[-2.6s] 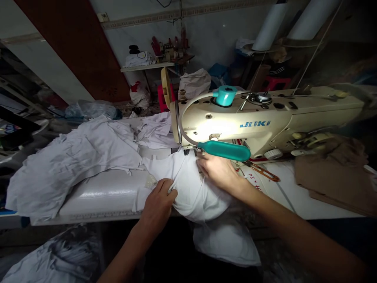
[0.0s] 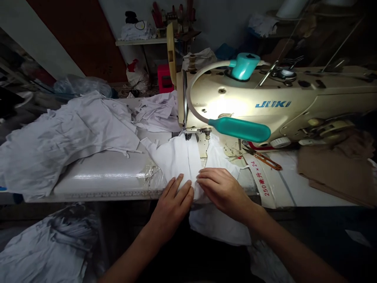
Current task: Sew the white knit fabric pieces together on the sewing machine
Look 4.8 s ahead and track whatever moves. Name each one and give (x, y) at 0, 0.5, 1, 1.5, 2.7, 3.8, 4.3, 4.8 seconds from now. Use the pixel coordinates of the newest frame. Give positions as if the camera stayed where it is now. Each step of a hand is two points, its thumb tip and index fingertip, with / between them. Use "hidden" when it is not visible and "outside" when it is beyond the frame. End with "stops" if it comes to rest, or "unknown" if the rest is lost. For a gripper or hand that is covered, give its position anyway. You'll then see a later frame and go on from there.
white knit fabric garment piece: (188, 167) (188, 163) (189, 162) (191, 162) (186, 159) (185, 159) (189, 156) (188, 164)
left hand: (187, 199)/(195, 190) (185, 198)/(193, 193) (187, 198)/(194, 193) (184, 170)/(189, 165) (178, 164)/(185, 154) (163, 171)/(174, 171) (179, 173)/(189, 164) (185, 194)/(184, 197)
right hand: (205, 185)/(196, 181) (203, 190)/(198, 186) (199, 193)/(191, 181) (198, 191)/(191, 181) (189, 169)/(186, 155) (199, 188)/(192, 185) (217, 181)/(201, 180) (210, 209)/(215, 200)

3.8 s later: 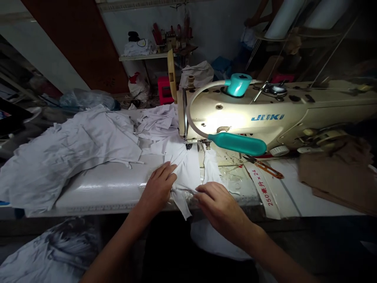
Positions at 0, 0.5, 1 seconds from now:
left hand: (165, 181)/(176, 181) (181, 184)/(191, 175) (187, 206)/(186, 209)
right hand: (202, 199)/(194, 196) (219, 191)/(203, 191) (214, 221)/(218, 212)

